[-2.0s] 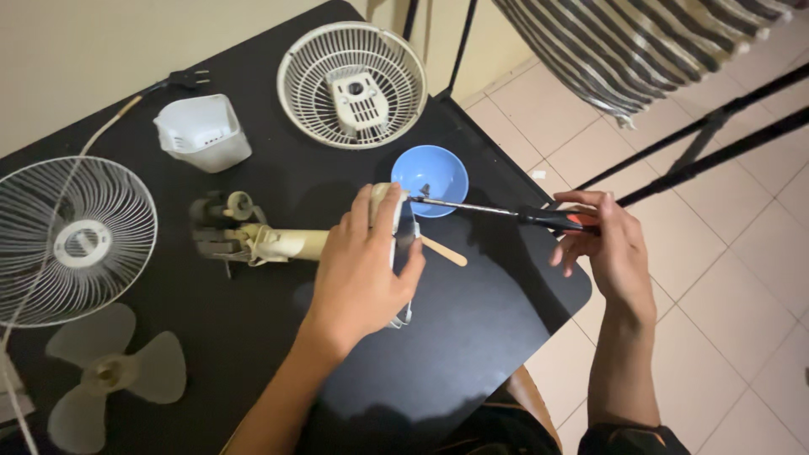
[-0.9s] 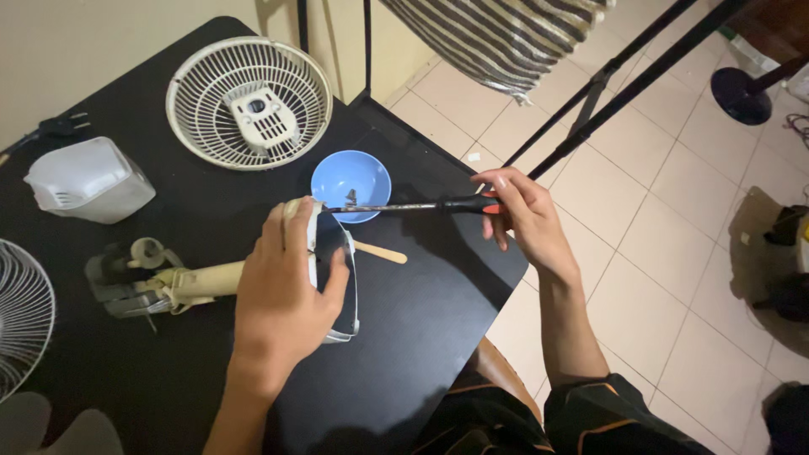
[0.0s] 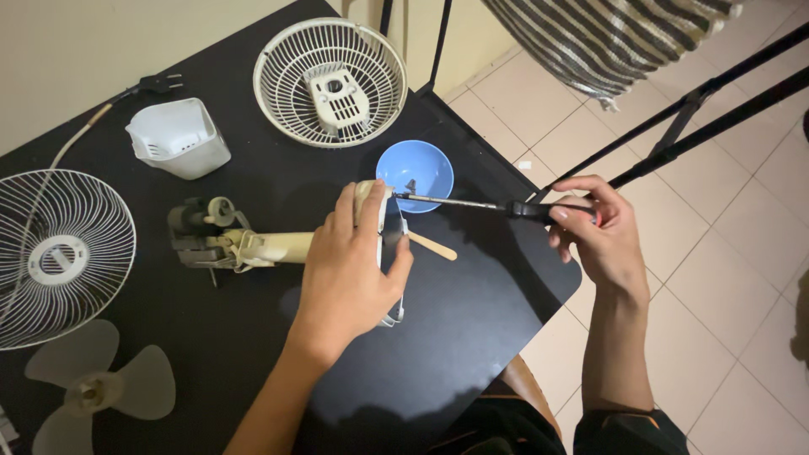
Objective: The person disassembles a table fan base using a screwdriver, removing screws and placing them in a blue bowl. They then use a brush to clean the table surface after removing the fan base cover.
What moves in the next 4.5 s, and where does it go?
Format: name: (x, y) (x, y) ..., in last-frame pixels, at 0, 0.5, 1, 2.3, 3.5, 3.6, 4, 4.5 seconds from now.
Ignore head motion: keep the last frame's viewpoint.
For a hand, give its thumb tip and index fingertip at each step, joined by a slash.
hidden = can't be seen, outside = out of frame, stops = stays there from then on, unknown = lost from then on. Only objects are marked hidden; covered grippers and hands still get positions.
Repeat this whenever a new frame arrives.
right hand: (558, 211)/(559, 190) (572, 200)/(558, 196) (568, 206)/(558, 183) (555, 222)/(552, 207) (554, 228)/(559, 208) (553, 226)/(559, 208) (594, 198)/(551, 194) (547, 227)/(550, 204)

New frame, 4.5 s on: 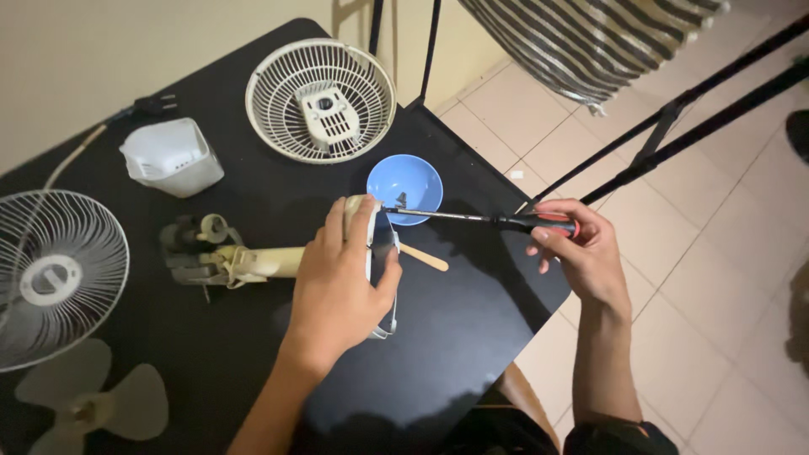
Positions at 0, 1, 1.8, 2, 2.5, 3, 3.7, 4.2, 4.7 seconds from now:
right hand: (537, 231)/(539, 208) (556, 236)/(556, 211) (546, 236)/(551, 210) (540, 236)/(544, 214) (562, 224)/(560, 206) (547, 240)/(557, 213) (548, 232)/(554, 208) (566, 206)/(540, 209) (551, 238)/(545, 217)

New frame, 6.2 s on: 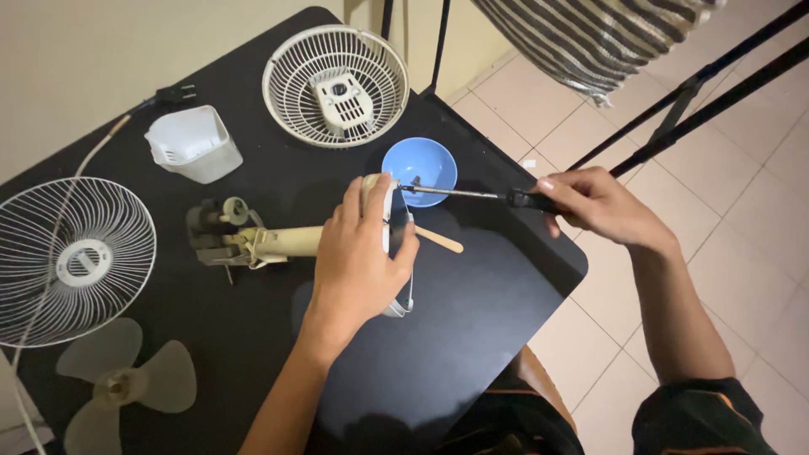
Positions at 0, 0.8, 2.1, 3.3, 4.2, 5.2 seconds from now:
red and black screwdriver: (504, 197) (508, 201) (485, 186) (439, 146) (431, 160) (458, 195)
cream fan base with neck and motor: (334, 241) (333, 237) (334, 240) (320, 241) (324, 241) (341, 291)
small screw: (399, 187) (399, 187) (399, 187) (395, 185) (422, 180) hidden
left hand: (410, 227)/(384, 173) (411, 226)/(384, 169) (385, 158)/(379, 178) (371, 149)/(369, 186) (375, 158)/(364, 188) (406, 276)/(383, 244)
right hand: (537, 183)/(523, 202) (533, 221)/(537, 200) (449, 225)/(462, 231) (407, 191)/(404, 190) (427, 180)/(441, 177) (438, 228)/(426, 207)

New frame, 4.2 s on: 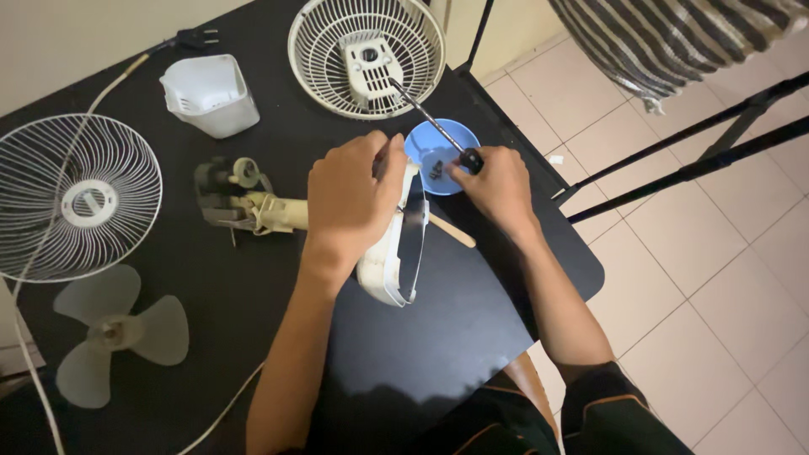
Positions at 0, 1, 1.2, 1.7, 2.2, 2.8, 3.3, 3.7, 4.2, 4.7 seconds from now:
red and black screwdriver: (458, 147) (481, 188) (488, 185) (489, 176) (527, 225) (506, 233) (500, 229) (511, 209) (506, 196) (514, 192)
cream fan base with neck and motor: (336, 220) (348, 275) (356, 293) (355, 292) (344, 300) (348, 284) (343, 282) (339, 283) stops
left hand: (401, 139)/(385, 170) (417, 268)/(399, 232) (402, 298)/(382, 273) (414, 314)/(380, 297) (424, 258)/(408, 194) (410, 224)/(398, 174) (406, 227)/(401, 175) (408, 224)/(398, 176) (406, 228)/(395, 178) (412, 231)/(398, 178)
right hand: (451, 167)/(466, 167) (456, 220)/(446, 196) (454, 225)/(439, 197) (487, 212)/(465, 198) (559, 238)/(524, 236) (523, 250)/(516, 227) (519, 244)/(512, 223) (526, 236)/(524, 197) (529, 174)/(552, 204) (540, 191)/(557, 173)

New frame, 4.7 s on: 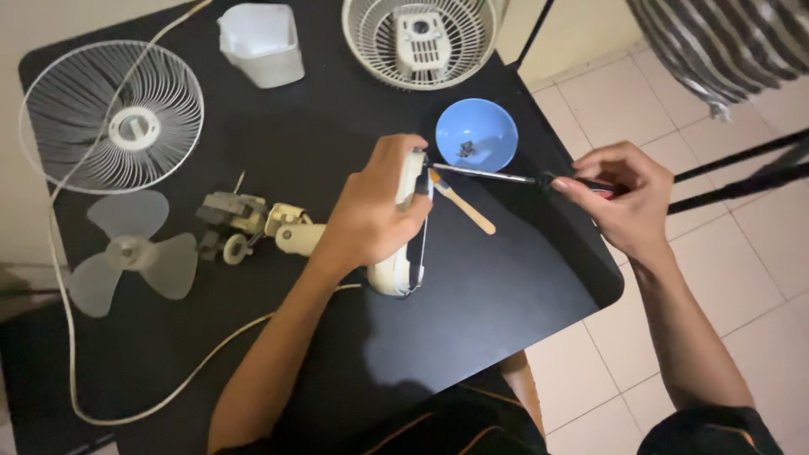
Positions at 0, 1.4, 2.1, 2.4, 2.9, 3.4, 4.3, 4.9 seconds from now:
left hand: (424, 199)/(418, 143) (399, 150)/(412, 149) (398, 150)/(413, 148) (402, 149)/(414, 147) stops
right hand: (560, 182)/(581, 165) (610, 167)/(586, 177) (583, 204)/(607, 180) (593, 196)/(612, 166) (597, 185)/(600, 162) (626, 157)/(597, 172) (639, 168)/(605, 168) (598, 196)/(599, 176)

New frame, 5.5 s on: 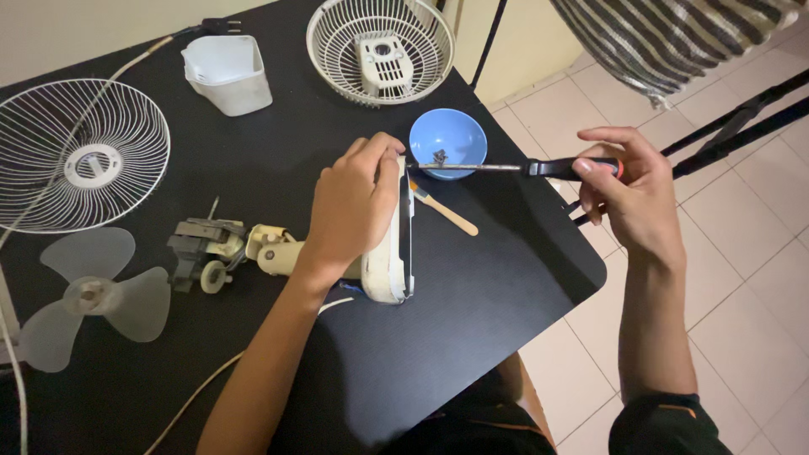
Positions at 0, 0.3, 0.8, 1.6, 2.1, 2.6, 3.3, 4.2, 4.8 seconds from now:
red and black screwdriver: (522, 168) (520, 169) (522, 173) (519, 179) (525, 165) (517, 180) stops
right hand: (580, 163)/(585, 140) (573, 176)/(576, 159) (579, 165)/(582, 148) (579, 159)/(559, 170) (576, 183)/(593, 152) (581, 165)/(564, 168) (578, 163)/(563, 172) (566, 172)/(559, 178) (574, 182)/(569, 174)

